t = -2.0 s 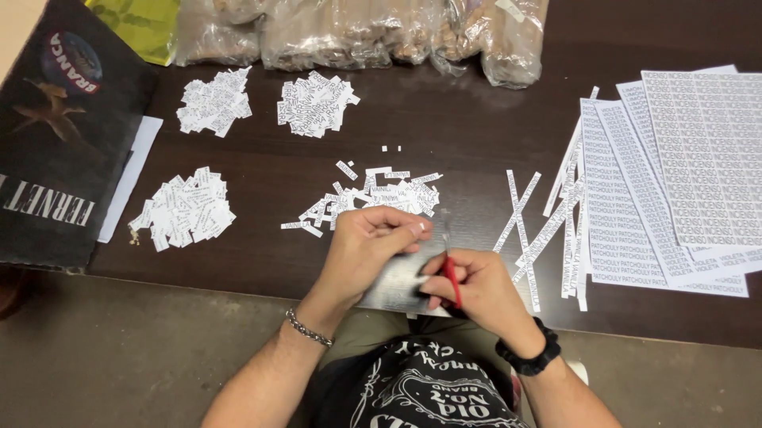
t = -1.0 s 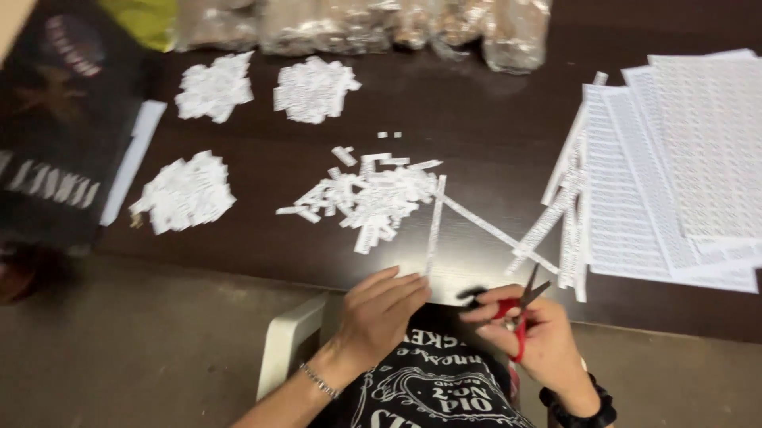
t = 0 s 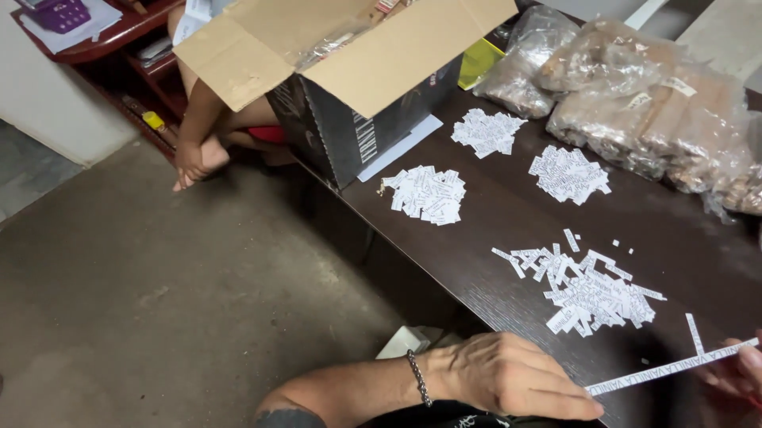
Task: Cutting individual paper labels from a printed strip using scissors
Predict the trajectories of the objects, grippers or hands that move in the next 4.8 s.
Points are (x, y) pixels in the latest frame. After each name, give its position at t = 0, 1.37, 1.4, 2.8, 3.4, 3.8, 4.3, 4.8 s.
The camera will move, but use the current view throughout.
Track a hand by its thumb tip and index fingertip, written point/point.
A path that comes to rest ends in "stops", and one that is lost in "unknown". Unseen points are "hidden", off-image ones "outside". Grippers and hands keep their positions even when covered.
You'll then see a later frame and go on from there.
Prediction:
red-handled scissors: hidden (684, 375) (672, 375) (656, 388) (671, 359) (681, 363) (673, 398) (602, 362)
printed paper label strip: (673, 367) (562, 363) (566, 365) (540, 343) (538, 306) (549, 307) (557, 270) (586, 294)
left hand: (575, 399)/(599, 404) (547, 354)/(569, 333) (550, 355)/(575, 337) (503, 311)/(525, 290) (593, 334)/(591, 333) (612, 341)/(607, 344) (597, 293)/(594, 301) (625, 315)/(621, 322)
right hand: (744, 349)/(759, 332) (608, 373)/(621, 349) (597, 374)/(609, 347) (592, 384)/(604, 361) (613, 355)/(630, 330) (625, 351)/(641, 328) (622, 382)/(630, 359) (557, 371)/(565, 347)

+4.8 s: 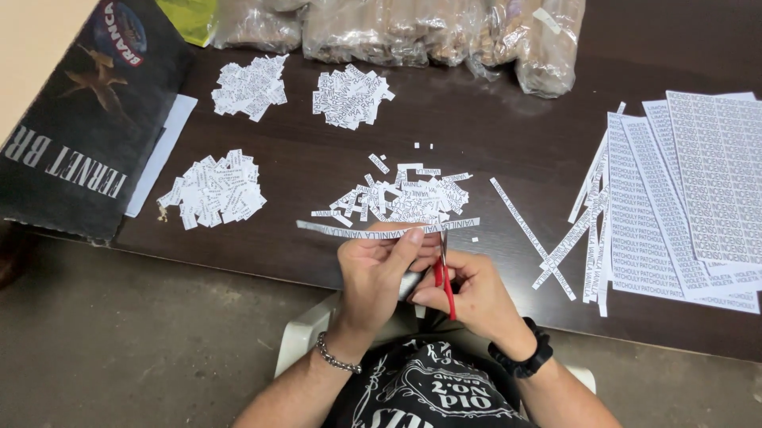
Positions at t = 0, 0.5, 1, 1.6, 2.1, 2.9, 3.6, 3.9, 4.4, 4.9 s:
red-handled scissors: (444, 269) (436, 265) (466, 244) (443, 261) (430, 261) (493, 224) (438, 262) (439, 260) (495, 226) (438, 271)
printed paper label strip: (388, 231) (384, 228) (363, 227) (350, 220) (374, 229) (392, 235) (412, 225) (412, 224) (410, 237) (409, 221)
left hand: (426, 232)/(431, 235) (416, 227)/(422, 229) (417, 227)/(423, 231) (397, 211)/(403, 223) (420, 218)/(424, 225) (423, 229)/(425, 232) (425, 226)/(428, 228) (426, 223)/(429, 227) (435, 233)/(438, 239) (414, 223)/(420, 219)
right hand: (412, 301)/(414, 272) (401, 292)/(404, 275) (426, 249)/(431, 238) (418, 294)/(412, 261) (405, 289)/(403, 268) (443, 230)/(458, 215) (406, 289)/(410, 279) (406, 287)/(411, 281) (446, 232)/(459, 217) (415, 298)/(410, 276)

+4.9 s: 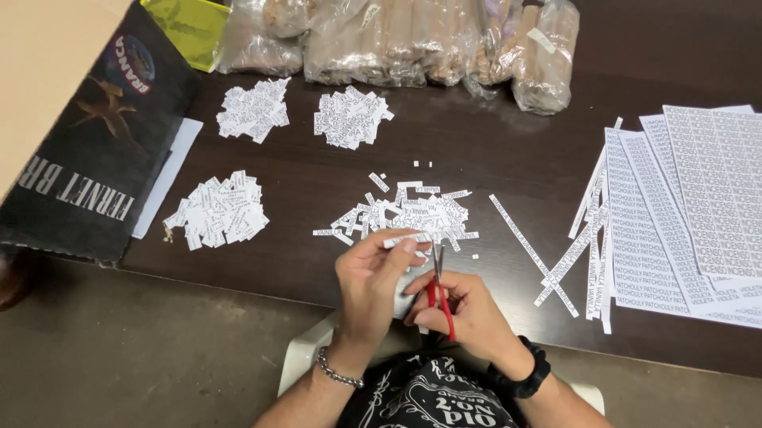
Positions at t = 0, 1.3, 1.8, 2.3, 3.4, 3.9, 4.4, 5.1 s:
red-handled scissors: (437, 289) (469, 290) (457, 287) (501, 282) (578, 329) (558, 301) (538, 287) (451, 293)
printed paper label strip: (406, 240) (408, 236) (451, 251) (439, 245) hidden hidden hidden hidden
printed paper label strip: (533, 256) (533, 256) (533, 256) (533, 256) (496, 308) (447, 332) (435, 300) (390, 263)
left hand: (411, 243)/(417, 239) (414, 238)/(414, 236) (444, 254)/(446, 252) (439, 247)/(440, 243) (498, 320)/(498, 324) (483, 349)/(477, 317) (466, 312)/(467, 298) (434, 255)/(438, 261)
right hand: (414, 317)/(409, 295) (445, 324)/(439, 290) (431, 316)/(434, 294) (468, 301)/(467, 288) (541, 335)/(534, 325) (507, 300)/(517, 289) (486, 285)/(506, 259) (420, 319)/(423, 303)

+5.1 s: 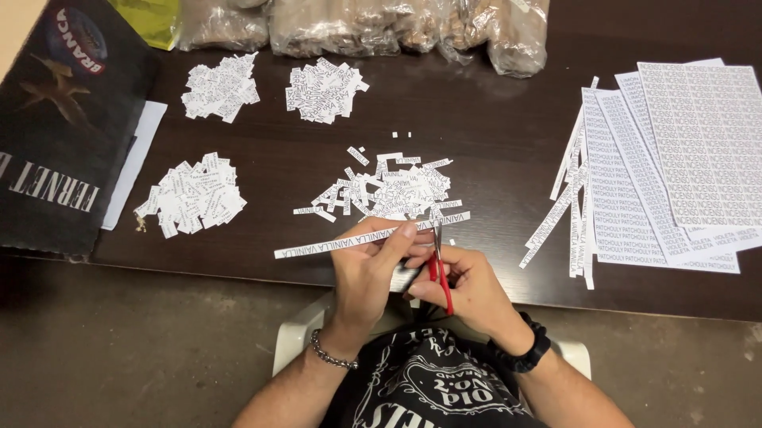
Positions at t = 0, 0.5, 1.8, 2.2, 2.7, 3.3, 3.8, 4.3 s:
red-handled scissors: (437, 263) (434, 262) (429, 268) (434, 266) (481, 231) (430, 268) (427, 261) (467, 243)
printed paper label strip: (373, 235) (376, 238) (383, 230) (389, 236) (385, 243) (400, 226) (391, 232) (381, 234)
left hand: (417, 225)/(421, 231) (423, 225)/(426, 229) (407, 226)/(412, 224) (414, 230)/(419, 229) (425, 236)/(426, 240) (412, 226)/(416, 227) (417, 228)/(420, 232) (410, 233)/(405, 237)
right hand: (407, 291)/(409, 275) (400, 288)/(406, 281) (402, 302)/(400, 278) (401, 291)/(409, 289) (434, 243)/(445, 220) (399, 299)/(399, 276) (393, 287)/(404, 286) (434, 257)/(427, 236)

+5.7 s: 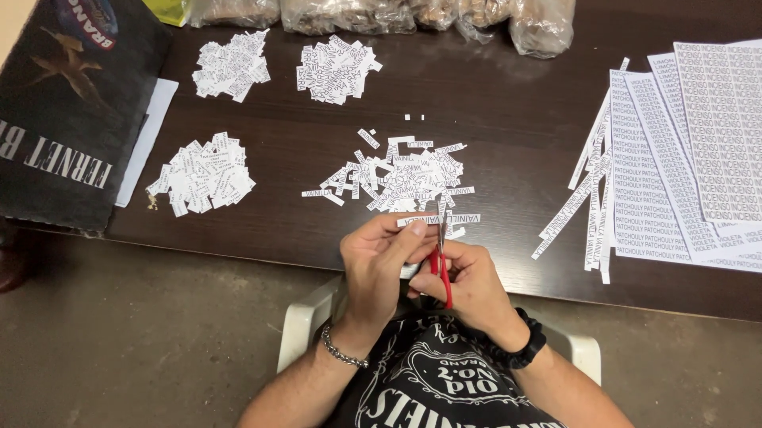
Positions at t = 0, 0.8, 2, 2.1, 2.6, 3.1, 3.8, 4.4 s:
red-handled scissors: (441, 257) (452, 257) (539, 242) (592, 255) (632, 329) (563, 276) (566, 209) (538, 216)
printed paper label strip: (431, 220) (413, 214) (428, 191) hidden hidden hidden hidden hidden
printed paper label strip: (564, 215) (564, 215) (564, 215) (564, 215) (566, 234) (536, 267) (480, 218) (393, 226)
left hand: (421, 222)/(423, 232) (410, 203)/(412, 204) (424, 196)/(423, 185) (432, 187)/(430, 160) (512, 289)/(522, 284) (503, 334)/(507, 328) (494, 356)/(469, 333) (444, 225)/(444, 237)
right hand: (402, 281)/(407, 270) (428, 294)/(427, 258) (508, 254)/(519, 260) (556, 264)/(557, 268) (601, 329)/(582, 317) (504, 276)/(528, 286) (506, 204)/(526, 201) (481, 203)/(498, 199)

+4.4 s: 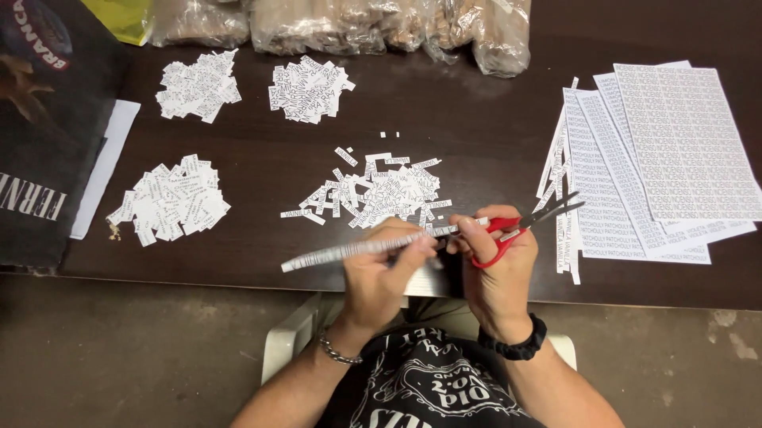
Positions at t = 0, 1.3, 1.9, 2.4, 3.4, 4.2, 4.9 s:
red-handled scissors: (517, 227) (437, 261) (450, 254) (426, 275) (465, 226) (407, 267) (409, 262)
printed paper label strip: (381, 245) (340, 235) (338, 241) (368, 244) (348, 250) (358, 236) (348, 240)
left hand: (432, 241)/(433, 253) (378, 235)/(385, 236) (379, 241)/(385, 241) (402, 243)/(408, 240) (407, 245)/(410, 248) (394, 228)/(402, 234) (396, 229)/(405, 235)
right hand: (463, 218)/(479, 213) (410, 289)/(408, 264) (419, 275)/(420, 262) (398, 311)/(396, 286) (418, 240)/(431, 220) (382, 300)/(379, 275) (380, 284)/(382, 278)

